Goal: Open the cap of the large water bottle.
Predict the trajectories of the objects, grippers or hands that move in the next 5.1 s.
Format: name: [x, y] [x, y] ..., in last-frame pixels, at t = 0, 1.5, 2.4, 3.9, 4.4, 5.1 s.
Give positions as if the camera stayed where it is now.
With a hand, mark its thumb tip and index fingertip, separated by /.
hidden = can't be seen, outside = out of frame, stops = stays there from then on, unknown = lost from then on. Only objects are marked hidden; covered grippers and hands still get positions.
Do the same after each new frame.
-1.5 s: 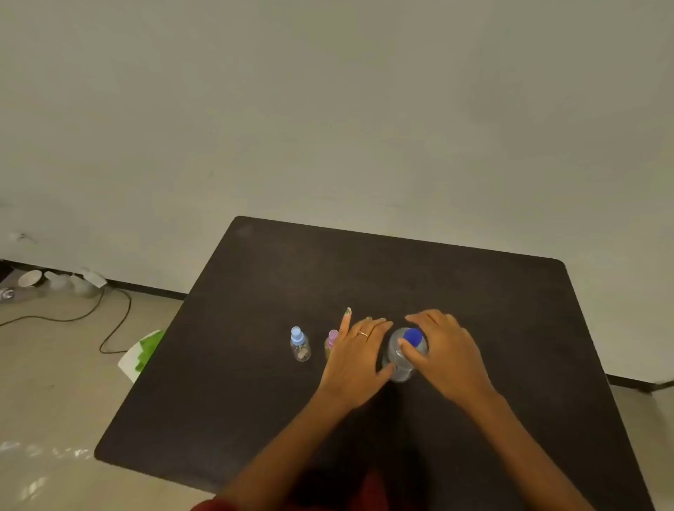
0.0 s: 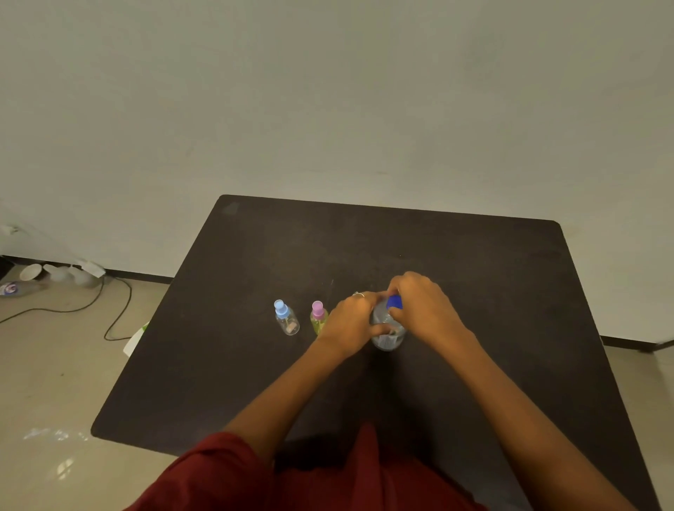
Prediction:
large clear water bottle: [388, 325] [387, 322] [401, 302] [414, 312] [410, 323] [407, 322]
dark blue bottle cap: [395, 302] [396, 302] [413, 279] [445, 274] [449, 333] [429, 345]
left hand: [392, 326]/[388, 291] [399, 329]/[386, 294] [416, 312]/[399, 269] [428, 331]/[409, 288] [421, 349]/[404, 305] [410, 356]/[386, 297]
right hand: [392, 304]/[388, 292] [387, 307]/[384, 292] [401, 288]/[402, 257] [437, 280]/[437, 260] [444, 331]/[452, 325] [422, 355]/[428, 353]

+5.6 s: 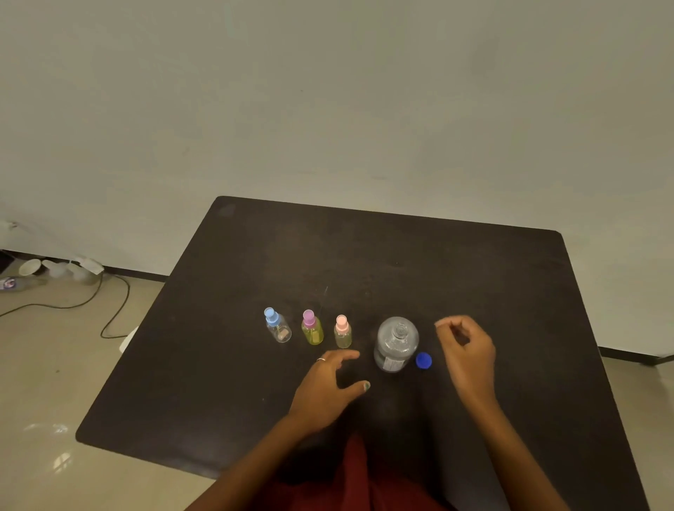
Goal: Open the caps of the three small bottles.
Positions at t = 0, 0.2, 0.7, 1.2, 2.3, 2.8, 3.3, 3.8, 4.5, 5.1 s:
small pale yellowish bottle: [343, 337] [343, 337] [339, 345] [333, 362] [332, 363] [335, 361] [340, 359] [347, 353] [341, 353] [339, 358]
pink spray top with tube: [342, 322] [342, 322] [343, 334] [342, 343] [336, 341] [342, 346] [350, 339] [394, 319] [365, 351] [356, 357]
left hand: [367, 381]/[359, 348] [347, 377]/[332, 347] [353, 372]/[327, 331] [345, 359]/[345, 341] [342, 361]/[344, 344] [348, 363]/[347, 343] [352, 362]/[351, 343] [355, 355]/[344, 334] [344, 365]/[338, 344] [332, 377]/[330, 343]
right hand: [441, 326]/[437, 326] [395, 295]/[390, 295] [345, 334]/[343, 325] [340, 355]/[326, 344] [316, 353]/[323, 331] [329, 361]/[318, 333] [338, 340]/[338, 336] [388, 322]/[371, 320] [365, 372]/[353, 345] [365, 394]/[346, 349]

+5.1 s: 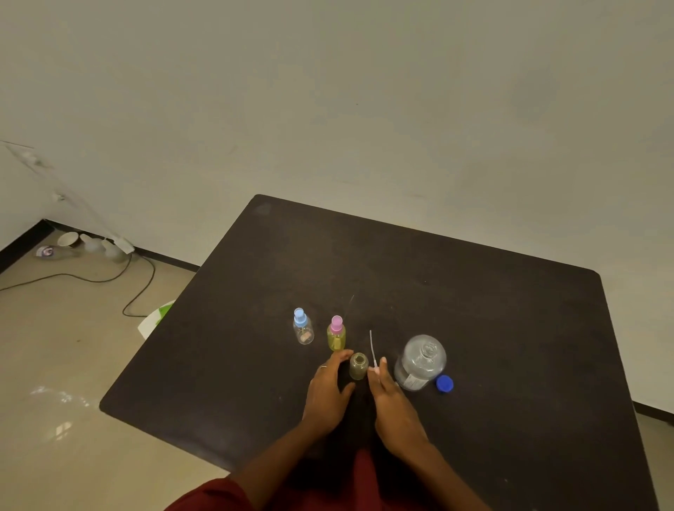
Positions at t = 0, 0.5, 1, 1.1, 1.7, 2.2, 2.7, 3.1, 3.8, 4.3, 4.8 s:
pink spray top with tube: [376, 370] [375, 385] stops
small yellow-green bottle: [336, 339] [336, 339] [336, 341] [334, 341] [324, 353] [322, 357] [310, 357] [310, 356] [315, 366] [318, 361] [321, 358]
purple spray top with tube: [337, 322] [337, 322] [337, 323] [336, 324] [339, 329] [332, 342] [323, 341] [325, 335] [327, 354] [329, 353] [353, 349]
left hand: [352, 386]/[353, 352] [332, 357]/[319, 335] [344, 340]/[333, 318] [343, 340]/[333, 320] [345, 349]/[336, 325] [338, 357]/[335, 332] [330, 357]/[325, 329] [324, 358]/[324, 328] [327, 373]/[325, 343] [326, 369]/[325, 340] [324, 366]/[323, 335]
right hand: [383, 408]/[369, 360] [388, 390]/[374, 371] [375, 374]/[365, 367] [375, 365]/[364, 366] [324, 324]/[335, 323] [328, 349]/[320, 337] [306, 351]/[310, 326] [305, 338]/[313, 327] [313, 354]/[318, 347] [320, 361]/[314, 345] [337, 351]/[329, 339]

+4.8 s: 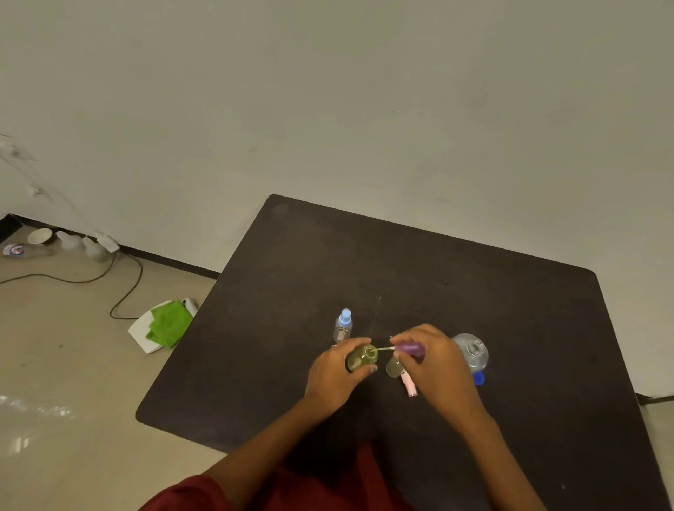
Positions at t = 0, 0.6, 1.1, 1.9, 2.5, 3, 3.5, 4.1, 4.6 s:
purple spray top with tube: [410, 349] [378, 366] [370, 371] [369, 387] stops
small clear bottle: [342, 332] [342, 332] [342, 332] [339, 327] [319, 332] [304, 334] [283, 355] [286, 356] [289, 351]
light blue spray top with tube: [345, 317] [345, 317] [345, 317] [344, 316] [335, 320] [321, 324] [303, 343] [302, 346] [309, 337]
left hand: [375, 366]/[370, 336] [362, 372]/[364, 342] [327, 372]/[339, 348] [353, 330]/[344, 311] [340, 333]/[334, 311] [325, 338]/[320, 317] [307, 358]/[304, 334] stops
right hand: [397, 351]/[389, 341] [380, 384]/[371, 361] [374, 393]/[364, 366] [391, 356]/[380, 362] [334, 321]/[333, 311] [306, 332]/[309, 304] [290, 349]/[288, 329] [288, 357]/[288, 333] [294, 339]/[295, 336]

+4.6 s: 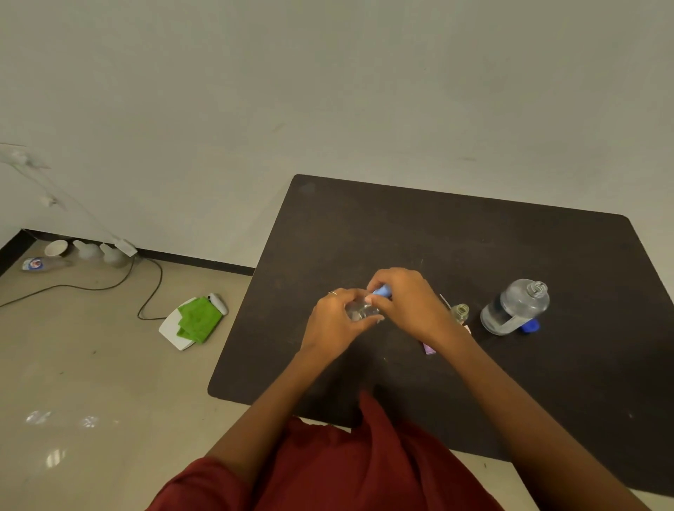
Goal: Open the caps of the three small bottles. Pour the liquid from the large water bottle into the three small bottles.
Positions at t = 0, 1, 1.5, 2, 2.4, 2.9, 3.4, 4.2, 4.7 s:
large clear water bottle: [515, 308] [515, 308] [515, 308] [515, 308] [515, 308] [515, 308] [515, 308] [519, 304] [552, 277]
small pale yellowish bottle: [459, 314] [459, 314] [459, 314] [459, 314] [459, 314] [459, 314] [462, 316] [462, 310] [499, 287]
light blue spray top with tube: [381, 292] [387, 309] [372, 326] [367, 330] [361, 334] stops
left hand: [379, 316]/[371, 293] [365, 316]/[358, 294] [356, 321]/[353, 293] [360, 330]/[346, 291] [361, 336]/[342, 304] [463, 330]/[450, 304] [476, 320]/[456, 294] [471, 309]/[458, 299] [511, 290]/[501, 276]
right hand: [366, 295]/[366, 293] [385, 311]/[381, 302] [370, 324]/[376, 318] [363, 329]/[374, 320] [393, 323]/[394, 326] [516, 280]/[514, 278] [526, 317]/[535, 274] [510, 319]/[524, 288] [539, 291]/[559, 253]

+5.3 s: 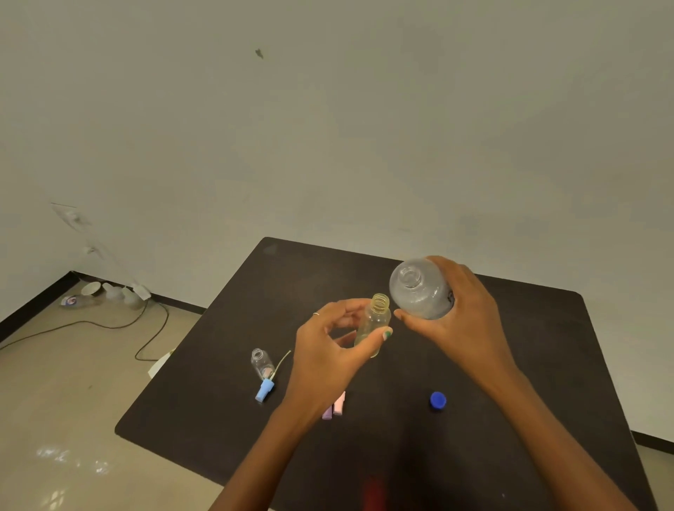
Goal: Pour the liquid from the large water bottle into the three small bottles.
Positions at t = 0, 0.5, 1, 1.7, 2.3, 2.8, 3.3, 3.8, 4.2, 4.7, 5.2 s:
large clear water bottle: [421, 289] [426, 262] [427, 255] [429, 245] [430, 236] [430, 232] [428, 228] [426, 225] stops
small pale yellowish bottle: [374, 325] [386, 308] [388, 301] [389, 297] [389, 295] [388, 293] [387, 290] stops
left hand: [386, 330]/[379, 301] [399, 313]/[390, 278] [399, 304]/[389, 271] [398, 301]/[390, 264] [396, 299]/[388, 262] [398, 298]/[389, 261] [397, 295]/[390, 257] [394, 296]/[388, 255] [393, 294]/[388, 255] [394, 292]/[387, 252] [397, 290]/[391, 252]
right hand: [395, 315]/[420, 262] [404, 294]/[426, 228] [410, 286]/[428, 218] [415, 272]/[429, 202] [418, 262]/[430, 191] [418, 256]/[427, 186] [419, 250]/[426, 181] [420, 248]/[424, 177] [422, 243]/[424, 175] stops

